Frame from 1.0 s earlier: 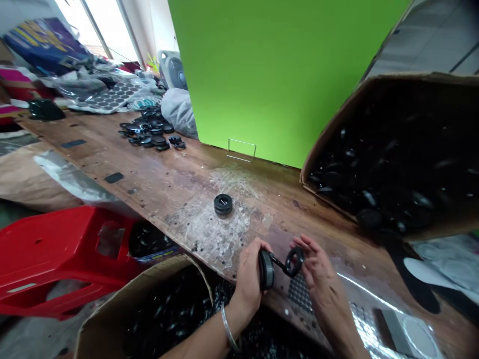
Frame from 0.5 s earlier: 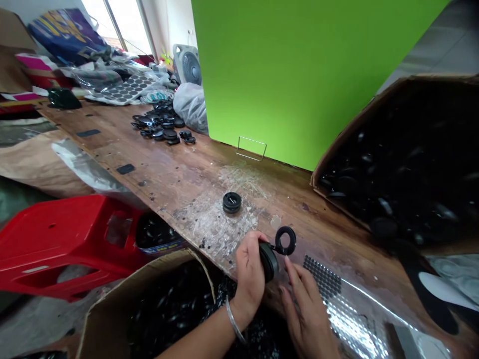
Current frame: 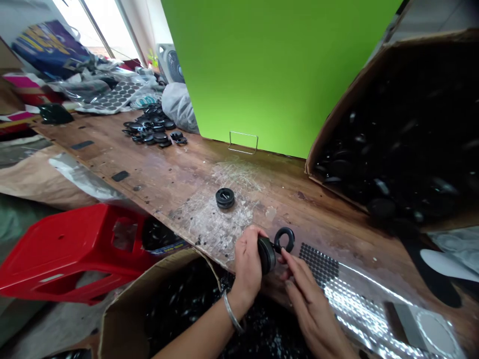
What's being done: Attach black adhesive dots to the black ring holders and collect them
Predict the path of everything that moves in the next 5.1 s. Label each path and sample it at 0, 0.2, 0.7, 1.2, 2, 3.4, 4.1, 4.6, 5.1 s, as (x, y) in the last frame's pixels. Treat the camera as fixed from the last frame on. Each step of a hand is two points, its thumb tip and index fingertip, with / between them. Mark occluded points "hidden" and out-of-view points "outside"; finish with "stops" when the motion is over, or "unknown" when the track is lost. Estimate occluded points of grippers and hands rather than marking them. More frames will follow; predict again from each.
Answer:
black ring holder: (272, 250) (278, 254) (278, 257) (268, 236) (258, 247) (242, 179) stops
black ring holder: hidden hidden hidden hidden hidden hidden (289, 170) (286, 170) (295, 179)
black ring holder: hidden hidden hidden hidden hidden hidden (334, 176) (336, 214) (339, 216)
left hand: (256, 230)/(267, 242) (265, 233)/(274, 244) (266, 238)/(272, 249) (251, 229)/(259, 226) (261, 252)/(260, 228) (288, 251)/(293, 252) (288, 233)/(286, 215) (281, 178)/(280, 162) (292, 181)/(296, 176)
right hand: (291, 280)/(282, 252) (302, 286)/(291, 257) (298, 291)/(291, 261) (266, 220)/(276, 233) (257, 222)/(259, 222) (345, 166)/(341, 158) (340, 181)/(334, 171) (348, 218)/(338, 208) (353, 224)/(346, 210)

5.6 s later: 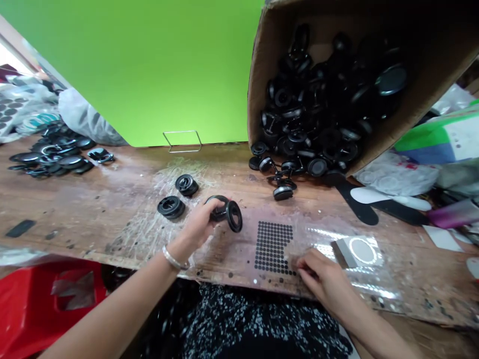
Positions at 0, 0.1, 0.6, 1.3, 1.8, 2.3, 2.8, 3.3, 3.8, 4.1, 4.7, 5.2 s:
black ring holder: (226, 212) (228, 219) (252, 239) (257, 263) (258, 263) (256, 259) (253, 255) (258, 264) (252, 261) (255, 261) (262, 262) (276, 249)
left hand: (224, 201)/(231, 199) (222, 207)/(232, 206) (234, 220)/(242, 232) (240, 241)/(254, 261) (242, 238)/(255, 259) (238, 232)/(250, 254) (240, 224)/(251, 245) (246, 235)/(254, 259) (244, 233)/(250, 254) (244, 231)/(249, 251) (249, 232)/(257, 254) (273, 270)/(267, 240)
right hand: (303, 268)/(299, 273) (301, 272)/(295, 275) (301, 275)/(294, 278) (266, 272)/(265, 280) (267, 269)/(266, 278) (287, 289)/(278, 277) (294, 272)/(291, 277) (280, 255)/(276, 259) (278, 264)/(264, 255) (279, 277)/(262, 260) (292, 273)/(285, 255) (308, 241)/(301, 250)

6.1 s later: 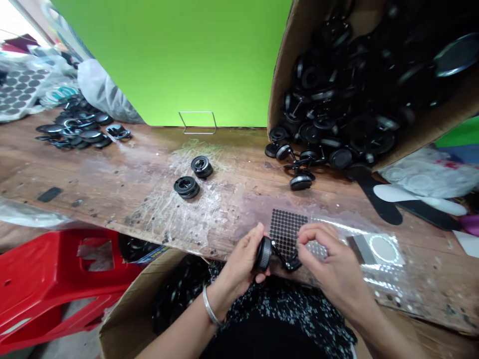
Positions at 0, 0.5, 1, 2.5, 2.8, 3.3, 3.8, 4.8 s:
black ring holder: (270, 254) (277, 260) (283, 270) (271, 247) (272, 244) (242, 235) (233, 228) hidden
left hand: (263, 223)/(270, 240) (276, 231)/(277, 249) (287, 239)/(284, 257) (262, 226)/(267, 237) (260, 221)/(267, 234) (225, 213)/(242, 216) (241, 239)/(231, 218) unknown
right hand: (303, 243)/(303, 249) (290, 248)/(289, 254) (302, 270)/(292, 264) (289, 242)/(286, 245) (290, 258)/(277, 244) (255, 212)/(262, 228) (221, 204)/(228, 211) (257, 253)/(250, 236)

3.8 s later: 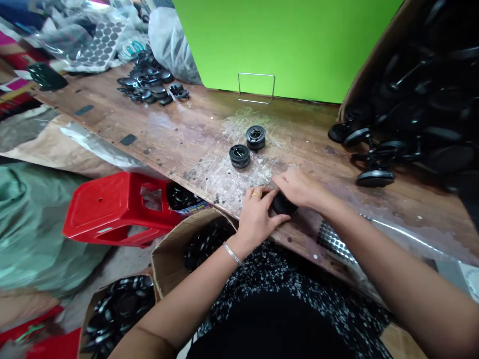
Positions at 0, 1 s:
right hand: (277, 176)/(280, 186) (323, 237)/(314, 217)

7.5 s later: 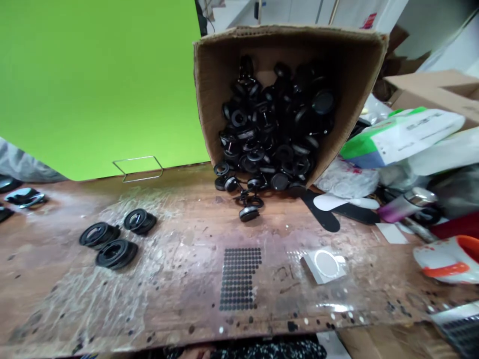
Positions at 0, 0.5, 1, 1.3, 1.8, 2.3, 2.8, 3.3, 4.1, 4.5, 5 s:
black ring holder: (249, 211) (249, 211) (249, 211) (226, 227) (201, 277) (208, 295) (218, 320) (220, 327) (208, 307) (215, 306) (224, 308)
crumpled white tissue: hidden (373, 228) (366, 235) stops

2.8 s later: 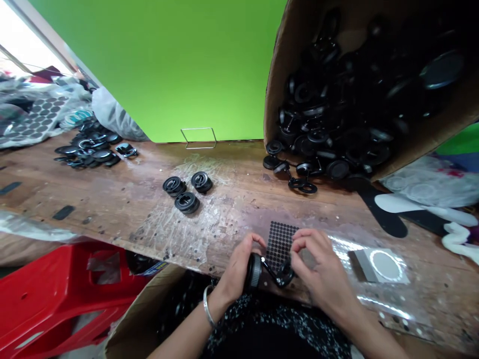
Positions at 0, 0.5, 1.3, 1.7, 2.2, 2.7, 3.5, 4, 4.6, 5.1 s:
black ring holder: (263, 271) (266, 277) (255, 259) (260, 261) (269, 265) (262, 265) (249, 271) (253, 264) (256, 261) (250, 260)
left hand: (250, 238)/(265, 250) (258, 244)/(272, 253) (239, 232)/(260, 254) (244, 232)/(265, 255) (252, 240)/(270, 257) (244, 235)/(262, 257) (228, 241)/(245, 267) (232, 227)/(249, 255) (238, 230)/(253, 254) (231, 230)/(242, 251)
right hand: (295, 251)/(295, 258) (276, 263)/(273, 270) (311, 268)/(309, 268) (299, 271)/(297, 276) (290, 268)/(286, 272) (280, 275)/(270, 268) (283, 254)/(282, 247) (304, 244)/(302, 249) (268, 269)/(263, 277) (265, 297)/(250, 277)

